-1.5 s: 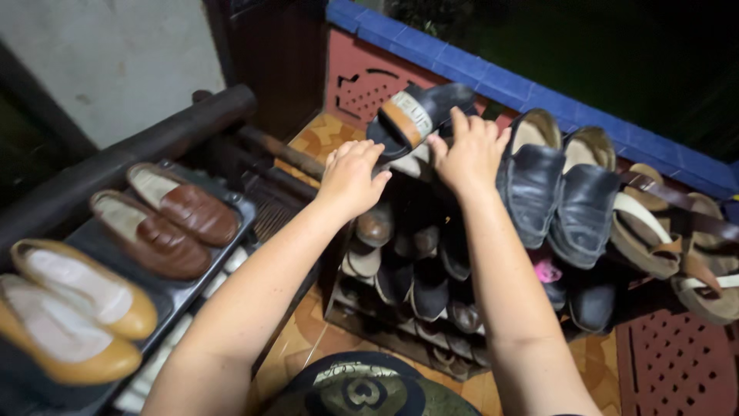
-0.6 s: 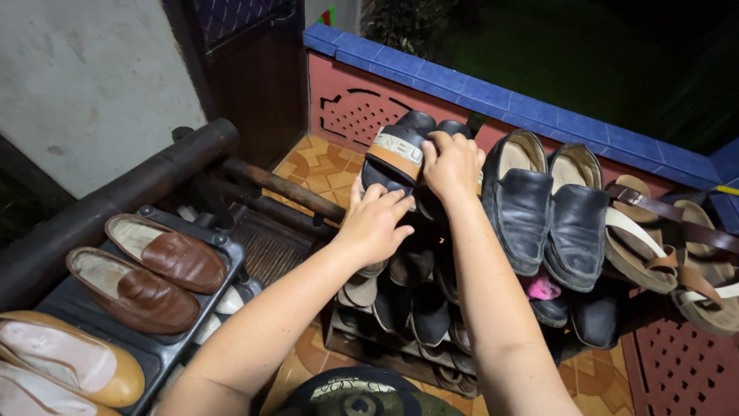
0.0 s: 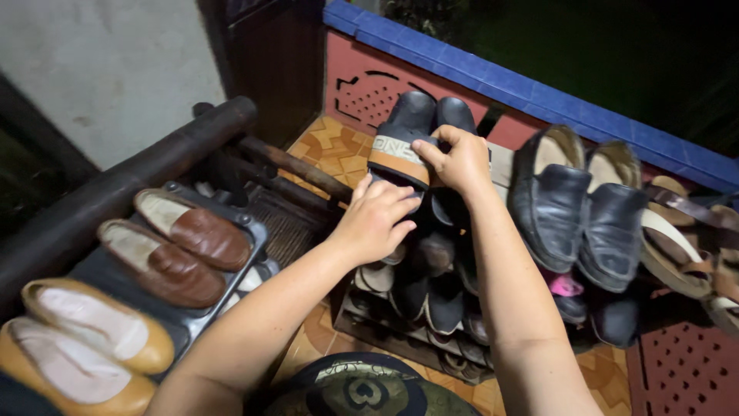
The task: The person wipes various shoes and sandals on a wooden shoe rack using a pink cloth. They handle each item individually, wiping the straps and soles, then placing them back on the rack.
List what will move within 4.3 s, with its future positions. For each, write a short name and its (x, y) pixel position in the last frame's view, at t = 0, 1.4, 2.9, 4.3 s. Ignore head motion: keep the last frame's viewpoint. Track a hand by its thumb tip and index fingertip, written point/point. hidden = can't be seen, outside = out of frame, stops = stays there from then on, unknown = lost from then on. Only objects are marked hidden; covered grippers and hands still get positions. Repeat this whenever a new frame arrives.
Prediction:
pair of black slides with striped straps: (418, 153) (150, 249) (151, 255) (151, 255)
left hand: (412, 228)/(416, 202) (149, 295)/(113, 255) (480, 243)/(502, 201) (571, 257)/(580, 233)
right hand: (416, 145)/(431, 145) (137, 268)/(145, 250) (491, 225)/(512, 201) (543, 272)/(549, 262)

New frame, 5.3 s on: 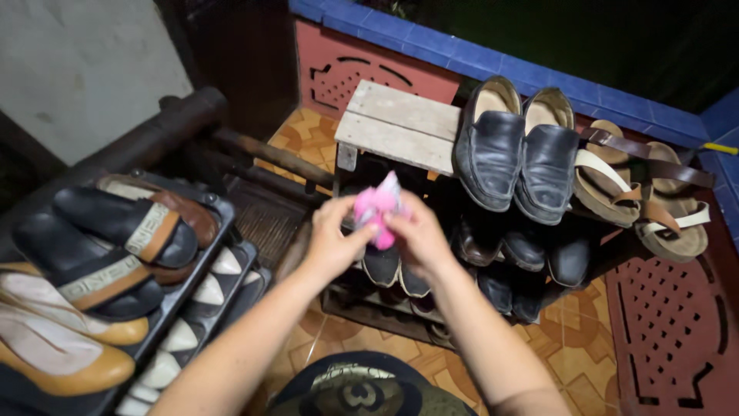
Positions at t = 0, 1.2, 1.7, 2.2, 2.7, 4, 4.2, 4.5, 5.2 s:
pink patterned cloth: (379, 213) (344, 117) (413, 79) (366, 90) (364, 155) (374, 229) (412, 241) (511, 221) (509, 232)
left hand: (374, 229)/(360, 199) (328, 109)/(328, 103) (315, 98)/(319, 96) (296, 106)/(299, 102) (312, 159)/(313, 144) (362, 211)/(361, 206) (396, 230)/(399, 223) (437, 230)/(438, 217) (524, 188)/(524, 140)
right hand: (386, 218)/(387, 190) (357, 122)/(345, 102) (404, 86)/(405, 76) (388, 103)/(368, 82) (381, 151)/(375, 135) (378, 226)/(376, 204) (415, 237)/(413, 221) (504, 232)/(522, 214) (572, 184)/(586, 168)

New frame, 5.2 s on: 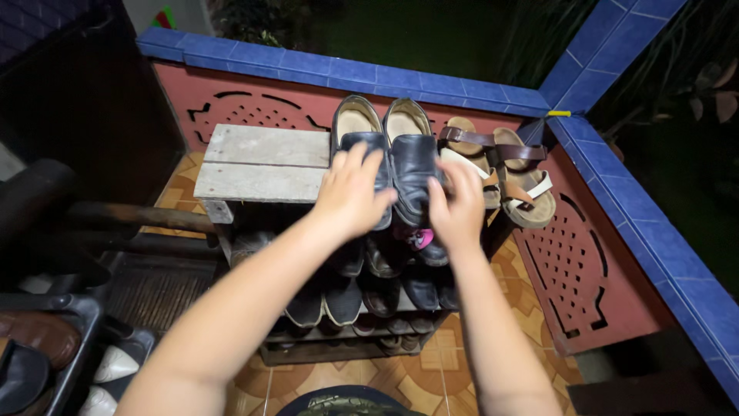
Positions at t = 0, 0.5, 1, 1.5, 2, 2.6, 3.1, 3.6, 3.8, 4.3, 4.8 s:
dark navy leather loafer: (359, 144) (359, 165) (320, 152) (145, 228) outside outside outside outside stops
dark navy leather loafer: (412, 159) (407, 160) (376, 145) (221, 192) outside outside outside outside stops
left hand: (392, 196)/(378, 151) (376, 155)/(368, 135) (335, 152)/(324, 135) (170, 224)/(145, 212) outside outside outside outside outside (112, 334)/(93, 309) (340, 266)/(339, 236)
right hand: (433, 181)/(439, 164) (396, 153)/(403, 134) (366, 146)/(373, 134) (211, 201)/(208, 186) outside outside outside outside outside (118, 336)/(99, 317) (352, 248)/(354, 235)

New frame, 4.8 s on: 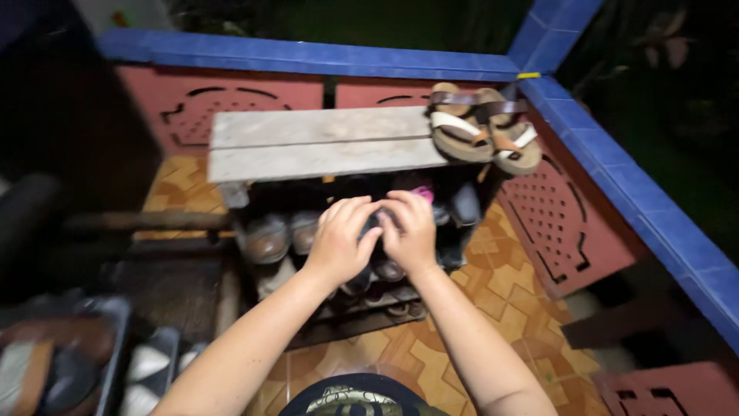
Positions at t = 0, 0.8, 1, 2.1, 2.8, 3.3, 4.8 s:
cork sandal with brown and white straps: (458, 124) (446, 120) (446, 120) (388, 145) (112, 287) outside outside
cork sandal with brown and white straps: (506, 132) (498, 126) (497, 127) (444, 143) (164, 247) outside outside
left hand: (377, 232)/(373, 206) (477, 174)/(473, 130) (471, 172)/(471, 138) (419, 218)/(430, 182) (205, 352)/(179, 316) outside (226, 335)/(207, 305)
right hand: (383, 217)/(385, 204) (491, 174)/(503, 129) (493, 177)/(499, 135) (434, 208)/(429, 166) (222, 323)/(170, 300) outside (228, 330)/(209, 300)

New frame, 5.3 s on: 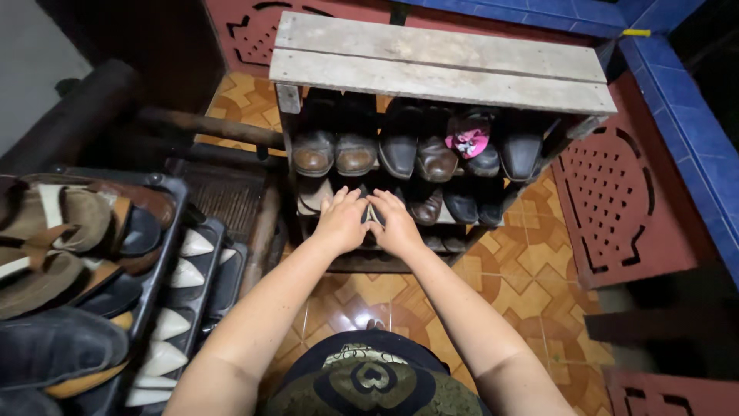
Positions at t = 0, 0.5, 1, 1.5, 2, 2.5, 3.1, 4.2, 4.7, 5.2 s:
wooden shoe rack: (427, 133) (427, 133) (435, 134) (423, 117) (422, 126) (424, 118) stops
pair of worn brown leather shoes: (335, 148) (335, 148) (335, 148) (335, 148) (335, 148) (335, 148) (329, 128) (311, 146) (278, 201) (266, 234)
left hand: (368, 225)/(365, 198) (360, 184)/(345, 156) (287, 92)/(265, 91) (274, 74)/(264, 68) (280, 72)/(269, 66) (287, 50)/(280, 46) (321, 146)/(307, 128) (290, 179)/(282, 164) (258, 224)/(246, 209) (266, 248)/(258, 240)
right hand: (369, 226)/(370, 196) (377, 187)/(379, 164) (479, 92)/(454, 83) (457, 91)/(452, 88) (457, 94)/(454, 90) (452, 85)/(450, 80) (349, 126)/(360, 108) (321, 128)/(333, 123) (286, 199)/(292, 189) (264, 234)/(263, 226)

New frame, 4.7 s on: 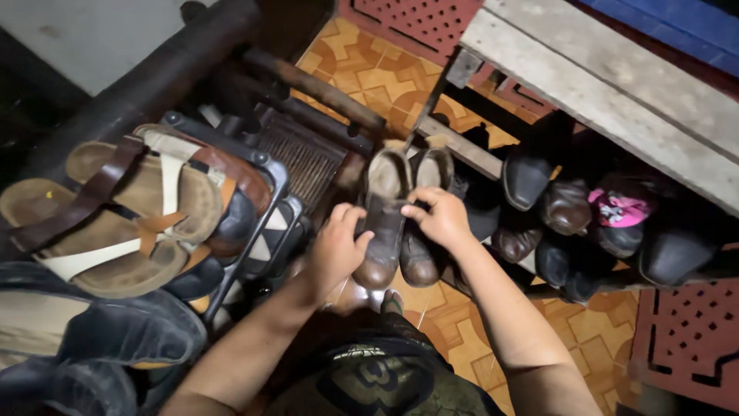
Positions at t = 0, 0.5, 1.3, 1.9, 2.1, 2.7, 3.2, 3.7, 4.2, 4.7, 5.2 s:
pink patterned cloth: (619, 208) (619, 208) (619, 208) (619, 208) (619, 208) (619, 208) (619, 208) (613, 208) (684, 228) (685, 237) (639, 222)
pair of worn brown leather shoes: (403, 217) (354, 228) (325, 185) stops
black square-toed dress shoe: (529, 171) (529, 171) (529, 171) (529, 171) (529, 171) (529, 171) (529, 171) (555, 176) (535, 181) (527, 193) (536, 207)
black square-toed dress shoe: (676, 254) (676, 254) (676, 254) (676, 254) (676, 254) (676, 254) (676, 254) (676, 254) (703, 252) (688, 263) (609, 265)
left hand: (371, 233)/(363, 213) (346, 239)/(340, 228) (320, 186)/(319, 184) (341, 210)/(335, 196) (353, 221)/(352, 209) (460, 226)/(471, 212) (544, 240)/(562, 220) (571, 211)/(587, 186) (570, 184)/(565, 164) (573, 156)/(578, 144) (574, 181)/(572, 168)
right hand: (403, 212)/(412, 202) (351, 227)/(353, 218) (342, 181)/(332, 171) (336, 217)/(333, 198) (354, 220)/(348, 205) (467, 225)/(475, 204) (577, 230)/(605, 211) (601, 213)/(622, 204) (692, 226)/(711, 223) (701, 232)/(717, 225) (659, 228)/(673, 210)

